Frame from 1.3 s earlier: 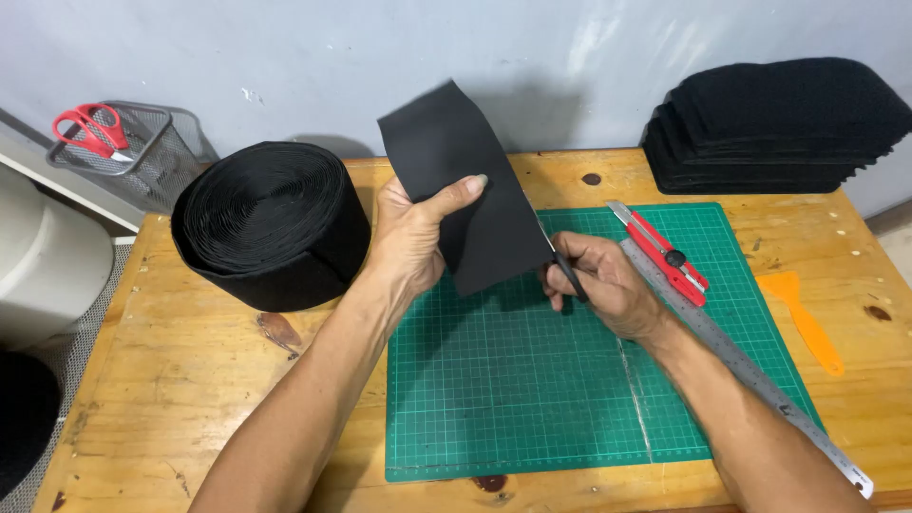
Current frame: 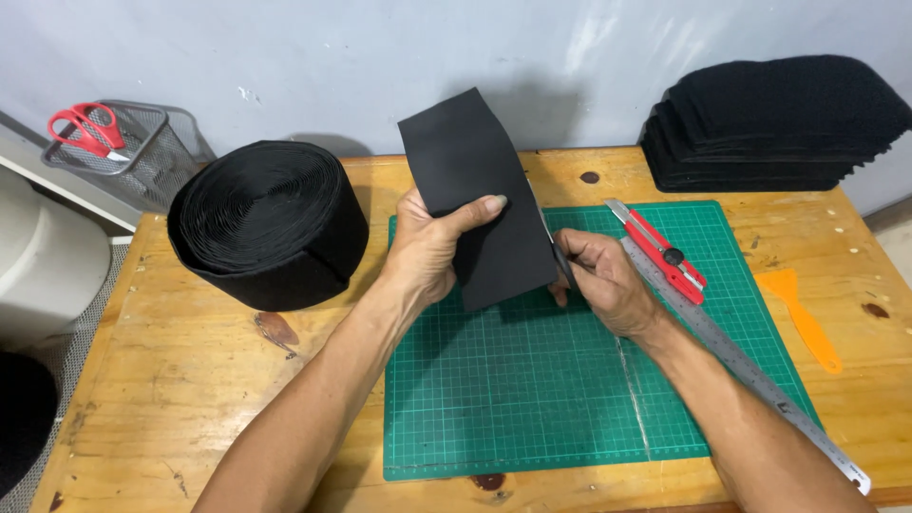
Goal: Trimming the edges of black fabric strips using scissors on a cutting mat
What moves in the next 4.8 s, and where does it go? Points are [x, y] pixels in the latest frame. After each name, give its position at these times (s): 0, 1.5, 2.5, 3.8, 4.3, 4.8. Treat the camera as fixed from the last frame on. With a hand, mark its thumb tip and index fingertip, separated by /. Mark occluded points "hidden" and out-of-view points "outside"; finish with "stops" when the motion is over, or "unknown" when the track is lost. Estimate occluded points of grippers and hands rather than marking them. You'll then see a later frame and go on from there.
black fabric strip: [479, 197] [485, 212] [471, 200] [487, 221] [493, 227] [486, 223]
left hand: [501, 197]/[485, 177] [506, 208]/[488, 187] [485, 185]/[469, 168] [502, 202]/[488, 186] [508, 213]/[494, 194] [495, 191]/[481, 179]
right hand: [544, 263]/[551, 277] [543, 261]/[555, 285] [547, 253]/[554, 263] [544, 255]/[555, 279] [540, 245]/[553, 268] [535, 262]/[558, 263]

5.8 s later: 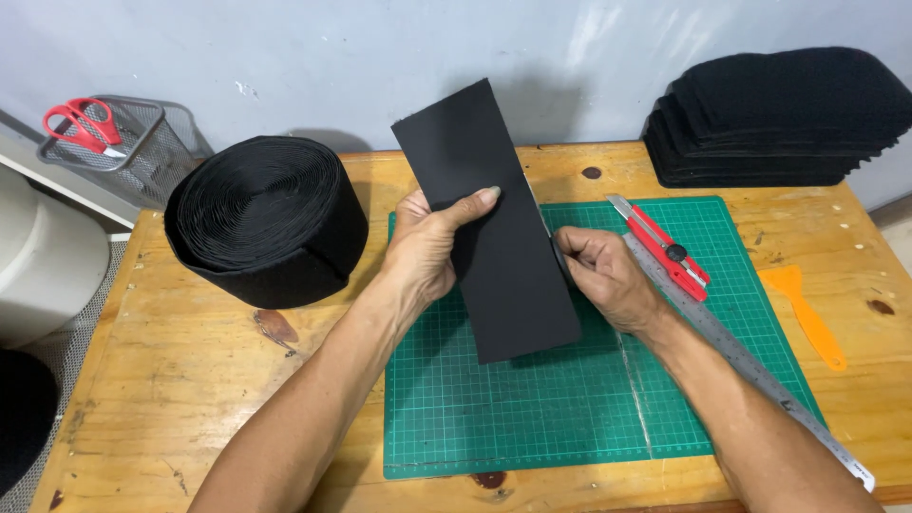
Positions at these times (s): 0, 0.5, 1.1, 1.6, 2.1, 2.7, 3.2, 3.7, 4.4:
black fabric strip: [490, 227] [496, 232] [501, 239] [493, 243] [498, 251] [499, 255] [503, 262] [504, 260] [502, 274]
black-handled scissors: [553, 239] [552, 239] [554, 240] [555, 241] [549, 243] [548, 243] [549, 242] [562, 221] [558, 232]
right hand: [536, 253]/[551, 276] [539, 253]/[548, 277] [525, 268]/[547, 257] [547, 253]/[553, 267] [537, 254]/[545, 272] [535, 254]/[548, 278] [534, 249]/[543, 274] [540, 227]/[555, 258] [542, 248]/[545, 257]

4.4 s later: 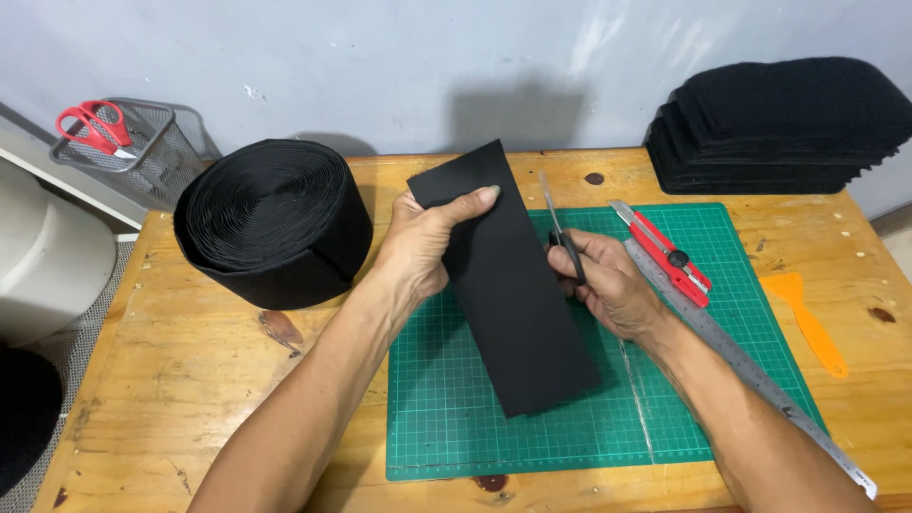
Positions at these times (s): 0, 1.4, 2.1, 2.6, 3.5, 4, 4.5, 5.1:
black fabric strip: [506, 278] [515, 292] [517, 301] [519, 304] [523, 317] [522, 313] [520, 315] [520, 327]
black-handled scissors: [561, 237] [549, 253] [549, 249] [553, 248] [554, 244] [552, 239] [547, 250] [550, 246]
left hand: [498, 193]/[482, 183] [507, 203]/[491, 192] [515, 214]/[501, 203] [515, 204]/[502, 201] [523, 218]/[510, 213] [522, 215]/[509, 213] [518, 220]/[503, 219] [501, 210]/[490, 192]
right hand: [546, 253]/[548, 261] [533, 262]/[544, 286] [534, 260]/[546, 288] [541, 259]/[553, 285] [534, 253]/[543, 281] [539, 251]/[543, 280] [519, 279]/[545, 267] [535, 260]/[546, 278]

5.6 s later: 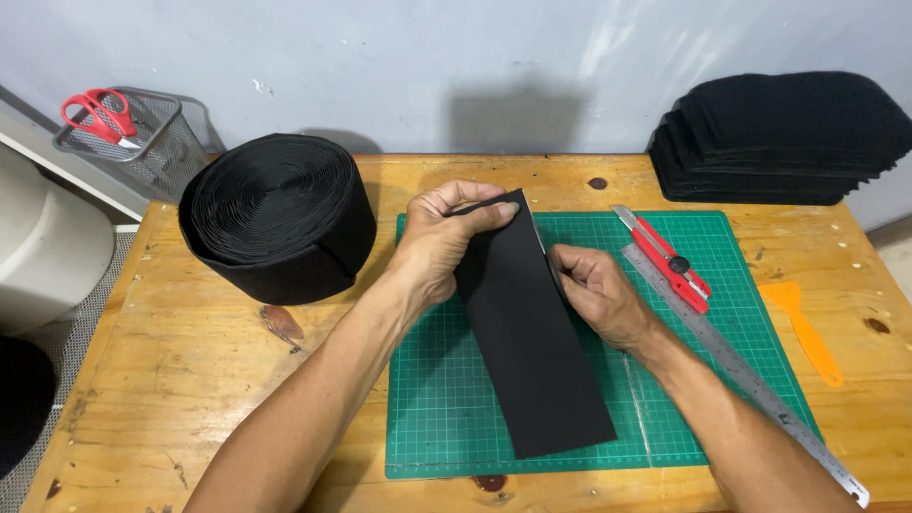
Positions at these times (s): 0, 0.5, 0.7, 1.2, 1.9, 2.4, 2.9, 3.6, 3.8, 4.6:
black fabric strip: [527, 323] [530, 333] [530, 328] [530, 329] [526, 335] [527, 329] [523, 333] [506, 311] [508, 213] [385, 208]
black-handled scissors: [547, 256] [548, 257] [547, 254] [546, 256] [548, 259] [549, 260] [549, 254] [604, 206] [634, 200] [560, 241]
left hand: [512, 213]/[500, 195] [517, 222]/[507, 203] [515, 218]/[505, 200] [513, 217]/[503, 199] [515, 221]/[505, 203] [511, 214]/[500, 196] [516, 222]/[507, 204] [526, 228]/[524, 244] [498, 217]/[521, 213] [510, 205]/[501, 206]
right hand: [532, 271]/[541, 294] [535, 271]/[546, 294] [532, 268]/[544, 296] [533, 271]/[541, 297] [535, 277]/[547, 299] [539, 276]/[549, 295] [541, 276]/[550, 297] [588, 232]/[608, 218] [602, 216]/[623, 213] [548, 250]/[542, 265]

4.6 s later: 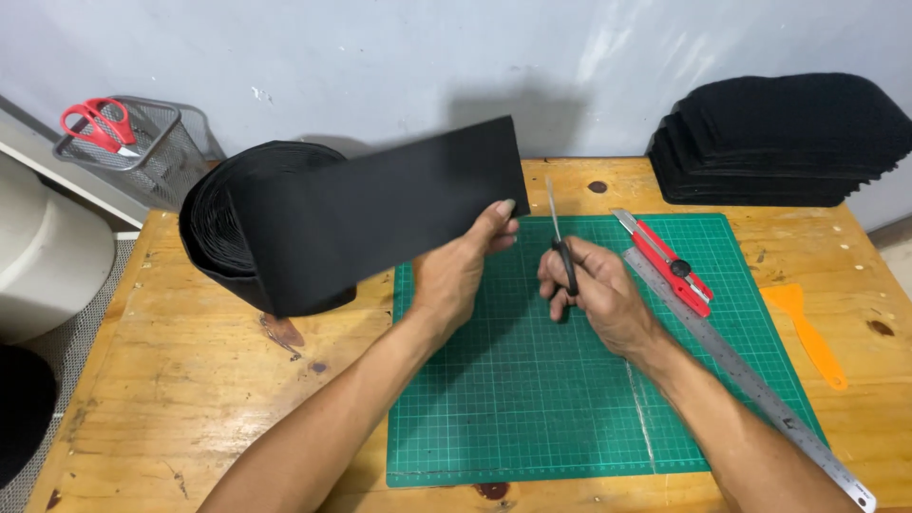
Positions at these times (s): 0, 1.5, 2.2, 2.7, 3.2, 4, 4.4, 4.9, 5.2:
black fabric strip: [385, 214] [378, 206] [379, 208] [386, 210] [393, 209] [401, 216] [407, 217] stops
black-handled scissors: [560, 245] [543, 264] [543, 265] [548, 258] [546, 261] [550, 254] stops
left hand: [510, 210]/[501, 210] [514, 205]/[499, 206] [516, 206]/[501, 208] [521, 212]/[506, 213] [526, 217]/[508, 218] [533, 229]/[518, 231] [535, 227]/[523, 232] [535, 236]/[522, 239] [542, 244]/[527, 244]
right hand: [549, 254]/[543, 269] [529, 274]/[536, 299] [532, 278]/[537, 300] [536, 274]/[539, 296] [532, 275]/[540, 297] [540, 266]/[542, 293] [540, 264]/[544, 289] stops

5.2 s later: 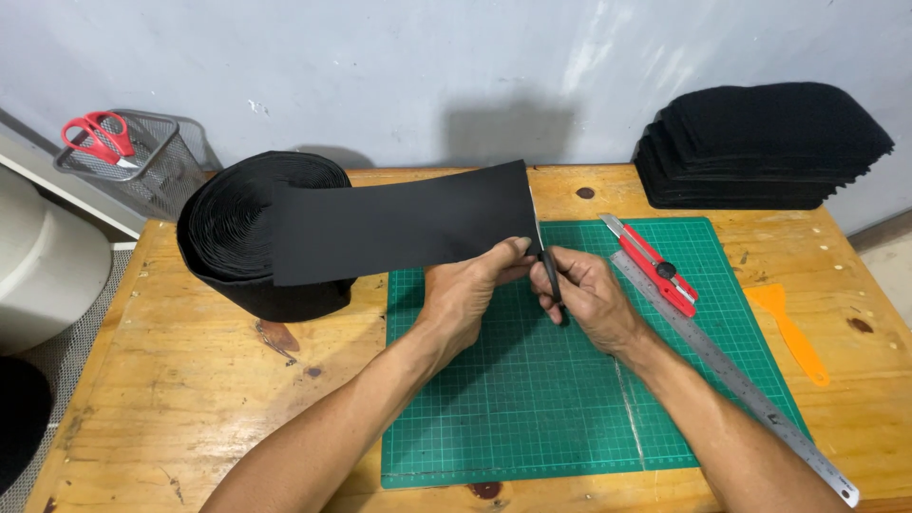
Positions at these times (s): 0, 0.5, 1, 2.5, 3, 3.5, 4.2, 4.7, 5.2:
black fabric strip: [406, 225] [373, 224] [374, 222] [365, 220] [373, 221] [383, 220] [427, 264] [439, 321] [440, 307]
black-handled scissors: [544, 254] [537, 263] [533, 266] [530, 267] [535, 266] [537, 265] [582, 227] [555, 248] [550, 260]
left hand: [530, 247]/[516, 249] [503, 215]/[490, 213] [507, 215]/[493, 217] [507, 217]/[489, 218] [512, 219]/[498, 217] [520, 228]/[505, 225] [539, 271]/[506, 259] [480, 260]/[491, 242] [482, 232]/[483, 240]
right hand: [531, 267]/[537, 289] [527, 273]/[527, 297] [522, 281]/[528, 302] [521, 283]/[530, 307] [524, 279]/[532, 304] [524, 278]/[533, 302] [558, 248]/[568, 246] [538, 277]/[550, 268] [542, 278]/[549, 288]

